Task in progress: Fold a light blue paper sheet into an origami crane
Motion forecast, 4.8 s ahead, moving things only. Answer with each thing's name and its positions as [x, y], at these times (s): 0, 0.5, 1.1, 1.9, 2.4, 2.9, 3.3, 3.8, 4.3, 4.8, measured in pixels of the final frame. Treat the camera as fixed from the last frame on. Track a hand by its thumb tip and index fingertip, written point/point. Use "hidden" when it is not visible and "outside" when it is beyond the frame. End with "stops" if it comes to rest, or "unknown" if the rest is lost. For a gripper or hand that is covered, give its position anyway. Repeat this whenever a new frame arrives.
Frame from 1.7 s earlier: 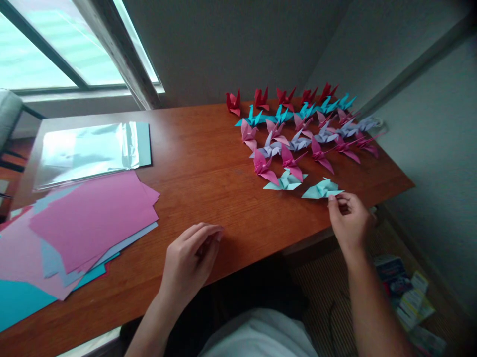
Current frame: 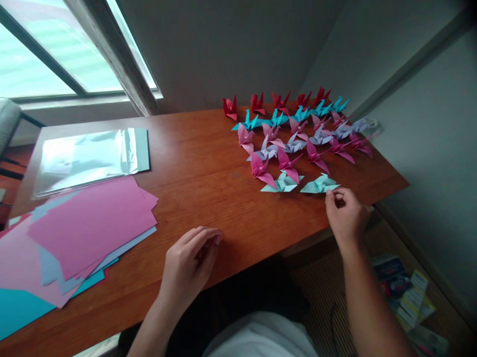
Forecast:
light blue origami crane: [320, 185] [316, 177] [315, 173] [312, 172] stops
right hand: [330, 193]/[329, 194] [324, 183]/[324, 184] [322, 179]/[322, 180] [319, 178]/[319, 179] [317, 178]/[317, 180] [317, 178]/[318, 179] [317, 179]/[318, 178] [317, 179]/[317, 178] [317, 178]/[318, 178] [338, 187]/[329, 190]

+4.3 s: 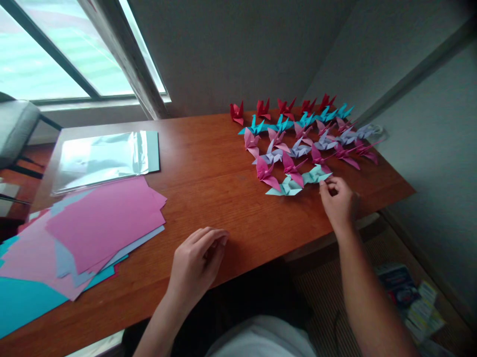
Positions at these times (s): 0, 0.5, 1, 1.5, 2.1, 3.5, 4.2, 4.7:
light blue paper sheet: hidden hidden hidden hidden [129, 156] [134, 147] [135, 147] [214, 184]
left hand: [224, 241]/[229, 239] [224, 241]/[229, 240] [218, 238]/[225, 236] [208, 233]/[214, 231] [148, 197]/[149, 185] [144, 157]/[136, 158] [148, 158]/[151, 158] [211, 209]/[215, 213]
right hand: [322, 183]/[323, 182] [344, 192]/[335, 195] [216, 219]/[216, 228] [219, 218]/[218, 226] [218, 220]/[217, 228] [219, 219]/[216, 226] [219, 219]/[216, 226] [229, 212]/[222, 213]

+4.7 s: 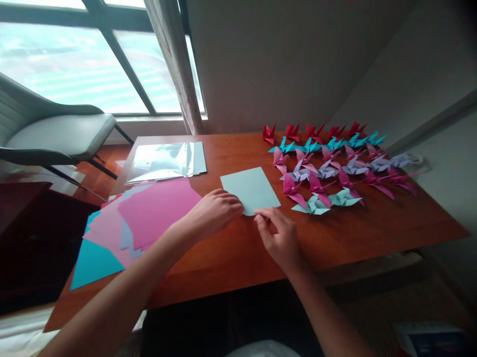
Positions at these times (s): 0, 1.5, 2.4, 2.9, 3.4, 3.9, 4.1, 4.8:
light blue paper sheet: [250, 190] [245, 251] [244, 246] [245, 245] [249, 237] [245, 233] [240, 241] [238, 236]
left hand: [242, 213]/[244, 218] [224, 280]/[230, 258] [268, 302]/[265, 263] [266, 302]/[265, 264] [260, 294]/[265, 262] [224, 282]/[231, 272] [217, 278]/[231, 261] [259, 293]/[262, 257]
right hand: [260, 217]/[253, 217] [270, 247]/[265, 235] [273, 241]/[268, 228] [269, 238]/[265, 225] [282, 251]/[275, 242] [264, 271]/[252, 268] [258, 277]/[249, 277] [256, 233]/[254, 238]

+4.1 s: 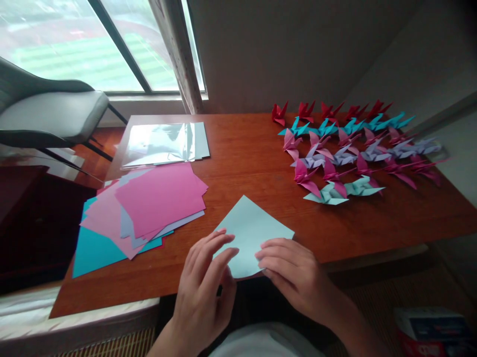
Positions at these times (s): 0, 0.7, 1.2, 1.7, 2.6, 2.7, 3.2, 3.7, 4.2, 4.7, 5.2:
light blue paper sheet: [250, 233] [247, 227] [244, 230] [245, 232] [248, 232] [248, 232] [259, 250] stops
left hand: [223, 269]/[239, 253] [269, 285]/[272, 249] [279, 285]/[274, 244] [278, 283]/[275, 243] [275, 281]/[276, 242] [276, 280]/[277, 242] [252, 235]/[254, 229] [253, 232]/[254, 237] stops
right hand: [268, 269]/[258, 269] [264, 223]/[262, 227] [254, 212]/[250, 203] [256, 213]/[254, 207] [260, 217]/[259, 213] [258, 216]/[259, 219] [260, 231]/[258, 236] stops

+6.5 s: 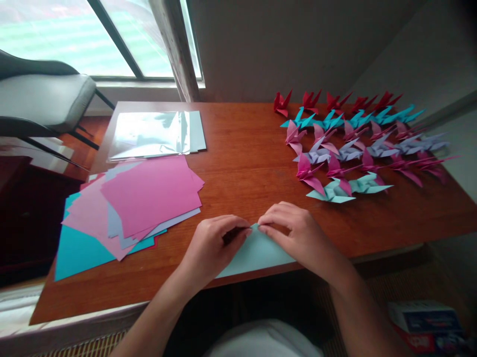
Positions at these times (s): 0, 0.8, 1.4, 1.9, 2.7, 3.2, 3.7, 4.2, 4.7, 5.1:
light blue paper sheet: [256, 252] [244, 215] [241, 214] [241, 213] [247, 212] [246, 212] [246, 212] [250, 214] [247, 212] [249, 218]
left hand: [247, 230]/[250, 234] [266, 244]/[263, 220] [265, 243]/[261, 218] [263, 244]/[260, 219] [250, 222]/[256, 218] [256, 229]/[261, 223] [256, 233]/[260, 222] [254, 234]/[258, 220] [254, 234]/[260, 222] [235, 237]/[246, 224]
right hand: [260, 227]/[259, 232] [252, 197]/[249, 202] [251, 195]/[249, 201] [254, 203]/[252, 206] [258, 216]/[256, 216] [258, 221]/[259, 222] [269, 229]/[266, 232] [314, 228]/[313, 231] [261, 221]/[257, 223] [262, 221]/[259, 224]

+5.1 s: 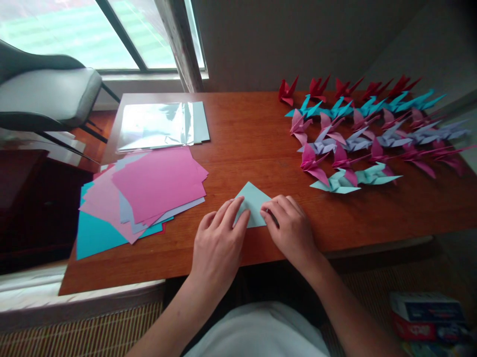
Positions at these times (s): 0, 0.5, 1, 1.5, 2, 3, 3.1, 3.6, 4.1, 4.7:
left hand: [237, 225]/[249, 214] [194, 235]/[208, 213] [280, 266]/[266, 227] [271, 265]/[265, 226] [270, 263]/[266, 225] [263, 261]/[266, 226] [262, 258]/[264, 226] [261, 257]/[264, 226] [268, 261]/[262, 228] [263, 261]/[264, 226]
right hand: [264, 211]/[261, 214] [264, 212]/[262, 215] [263, 211]/[262, 214] [263, 212]/[261, 214] [289, 210]/[288, 214] [271, 212]/[275, 198] [278, 214]/[280, 200] [302, 216]/[292, 207] [276, 210]/[277, 195] [273, 211]/[270, 204]

